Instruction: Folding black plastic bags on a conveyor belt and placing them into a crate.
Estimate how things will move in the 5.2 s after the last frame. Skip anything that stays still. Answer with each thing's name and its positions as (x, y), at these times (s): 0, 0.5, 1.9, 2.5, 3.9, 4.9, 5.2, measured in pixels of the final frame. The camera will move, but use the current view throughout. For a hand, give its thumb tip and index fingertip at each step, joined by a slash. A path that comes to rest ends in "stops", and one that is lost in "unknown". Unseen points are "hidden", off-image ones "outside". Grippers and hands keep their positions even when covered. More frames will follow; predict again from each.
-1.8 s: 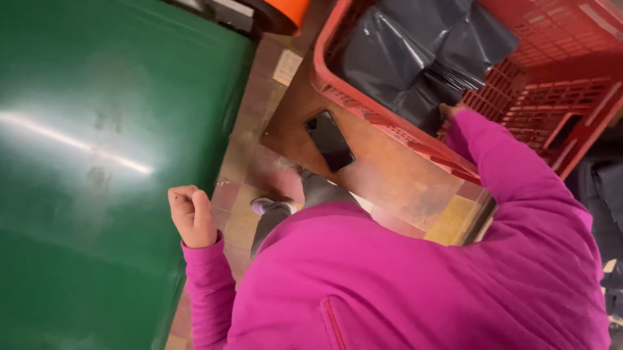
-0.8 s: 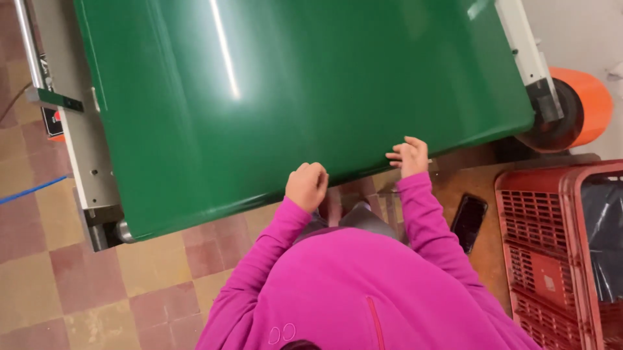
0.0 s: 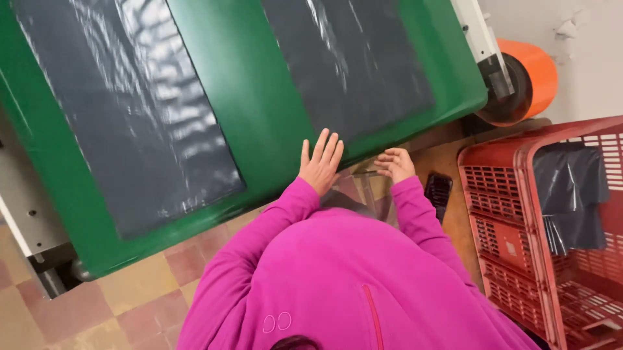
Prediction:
black plastic bag: (349, 53) (329, 92) (333, 102) (357, 96) (360, 105) (344, 144) (344, 144)
black plastic bag: (131, 107) (131, 107) (131, 107) (131, 107) (131, 107) (8, 299) outside
left hand: (338, 174)/(339, 142) (330, 151)/(335, 145) (249, 89)/(291, 79) (326, 141)/(325, 130) (256, 163)/(243, 157) (148, 290)/(143, 299) (41, 252)/(97, 243)
right hand: (389, 164)/(390, 150) (415, 146)/(421, 120) (369, 46)/(367, 45) (395, 114)/(392, 105) (324, 132)/(318, 101) (220, 259)/(201, 254) (191, 227)/(178, 223)

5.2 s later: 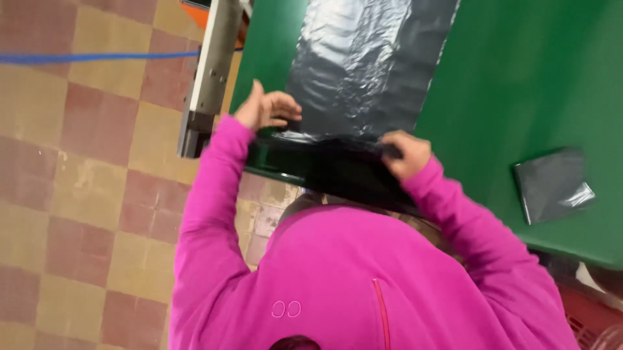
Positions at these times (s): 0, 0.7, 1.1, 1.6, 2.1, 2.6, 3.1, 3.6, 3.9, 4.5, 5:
black plastic bag: (553, 186) (553, 186) (553, 186) (553, 186) (553, 186) (553, 186) (553, 186) (573, 171) (572, 169) outside outside
black plastic bag: (365, 78) (325, 58) (325, 52) (339, 78) (352, 103) (375, 109) (491, 141) (574, 170) (571, 168) outside outside
left hand: (256, 78)/(291, 106) (264, 48)/(257, 52) (339, 39)/(334, 23) (270, 29)/(273, 22) (309, 142)/(306, 137) (362, 94)/(349, 91) (482, 137)/(487, 126) (594, 145)/(578, 138) (590, 146)/(575, 140) outside outside
right hand: (386, 155)/(384, 143) (372, 8)/outside (367, 7)/outside (378, 98)/(378, 99) (326, 152)/(321, 128) (390, 123)/(384, 126) (499, 166)/(513, 163) (605, 190)/outside (606, 192)/outside outside outside

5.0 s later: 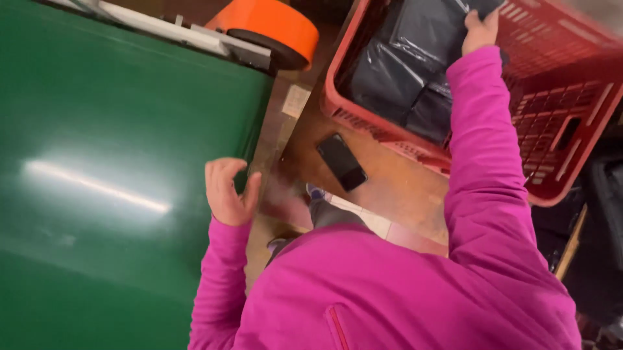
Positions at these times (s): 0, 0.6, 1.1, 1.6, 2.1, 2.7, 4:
black plastic bag: (436, 24) (434, 11) (399, 8) (342, 40) stops
black plastic bag: (434, 24) (432, 10) (397, 10) (342, 40) stops
black plastic bag: hidden hidden outside (85, 244) (104, 212) (118, 176) (124, 215)
left hand: (256, 170)/(242, 163) (269, 165)/(260, 157) (221, 232)/(189, 233) (199, 271)/(188, 267) (70, 268)/(72, 265) (54, 226)/(49, 233) (160, 257)/(147, 259)
right hand: (470, 14)/outside outside (360, 22)/outside (263, 144)/(223, 121) (107, 136)/(98, 129) (59, 134)/(20, 125) (156, 212)/(140, 213)

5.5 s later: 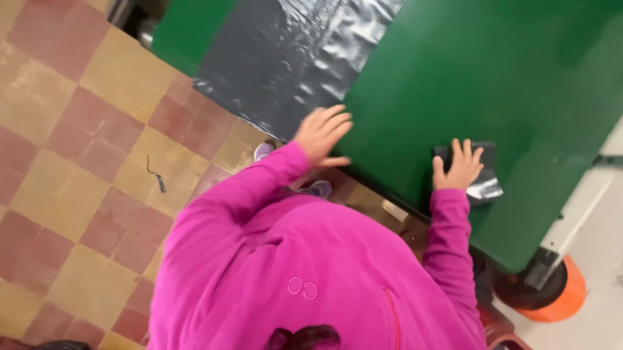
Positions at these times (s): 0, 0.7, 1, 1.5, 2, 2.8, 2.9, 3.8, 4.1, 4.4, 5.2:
black plastic bag: (469, 173) (447, 196) (447, 196) (447, 196) (447, 196) (447, 196) (447, 196) (447, 196) (447, 196) (463, 187) (472, 252)
black plastic bag: (297, 53) (317, 88) (320, 68) (317, 53) (310, 37) (315, 60) (311, 69) (335, 111) (448, 191) (459, 183) (469, 246)
left hand: (348, 159)/(349, 123) (229, 143)/(234, 132) (279, 18)/(280, 10) outside (291, 0)/(307, 16) (259, 68)/(260, 65) (262, 84)/(261, 82) (337, 94)/(334, 82) (461, 171)/(457, 161) (473, 162)/(464, 153) (486, 269)/(501, 272)
right hand: (428, 160)/(445, 140) (330, 196)/(330, 190) (382, 101)/(387, 99) (367, 23)/(379, 9) (355, 24)/(360, 10) (300, 98)/(302, 79) (280, 98)/(278, 79) (343, 129)/(348, 129) (462, 212)/(480, 221) (481, 204)/(501, 215) (479, 272)/(520, 278)

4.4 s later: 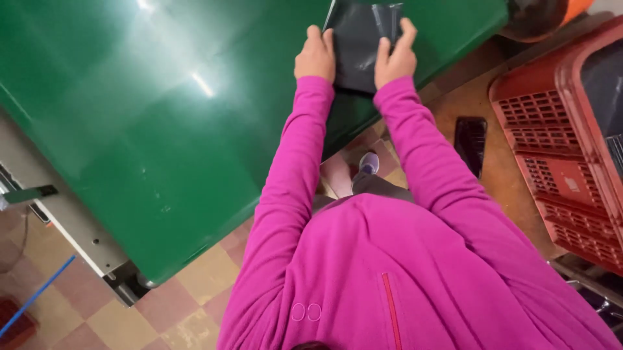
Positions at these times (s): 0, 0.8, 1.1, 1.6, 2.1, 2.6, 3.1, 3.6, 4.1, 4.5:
black plastic bag: (364, 47) (437, 75) outside (613, 207) outside outside outside outside hidden hidden
black plastic bag: (361, 47) (419, 73) outside (609, 206) outside outside outside outside hidden hidden
black plastic bag: hidden hidden hidden hidden hidden (349, 26) (380, 76) (362, 59) (324, 52) (320, 51)
left hand: (330, 30)/(318, 37) (449, 80)/(458, 65) (590, 169)/(607, 147) (506, 153)/(509, 151) (424, 155)/(412, 169) (397, 180)/(394, 148) (392, 162)/(395, 149) (313, 78)/(309, 74) (255, 59)/(251, 67) (319, 62)/(302, 48)
right hand: (385, 36)/(407, 16) (462, 82)/(491, 32) outside (615, 219)/(617, 226) outside (446, 141)/(448, 129) (439, 144)/(439, 127) (440, 43)/(434, 16) outside (328, 7)/outside

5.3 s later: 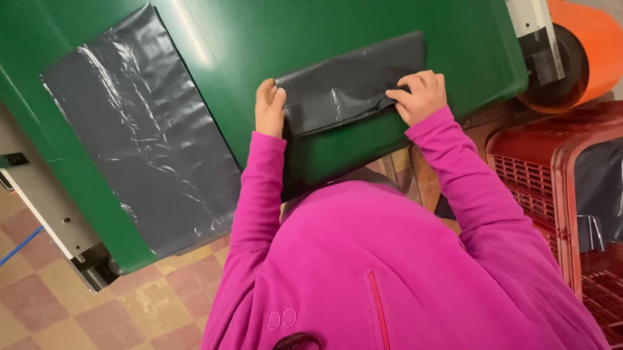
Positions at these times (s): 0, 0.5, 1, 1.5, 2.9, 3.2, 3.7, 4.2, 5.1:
black plastic bag: (349, 86) (369, 88) (347, 105) (344, 100) (333, 155) stops
black plastic bag: (144, 134) (144, 134) (144, 134) (144, 134) (186, 182) (174, 150) (152, 139) (144, 140) (161, 167)
left hand: (283, 92)/(278, 79) (360, 119)/(338, 76) (332, 151)/(331, 146) (321, 93)/(309, 98) (161, 202)/(180, 199) (82, 177)/(140, 173) (115, 168)/(108, 172) (132, 142)/(141, 129) (146, 193)/(143, 191)
right hand: (399, 106)/(393, 97) (371, 99)/(390, 53) (339, 156)/(327, 139) (367, 106)/(354, 99) (253, 199)/(243, 199) (211, 119)/(209, 104) (161, 81)/(167, 62) (159, 100)/(151, 86) (183, 195)/(164, 183)

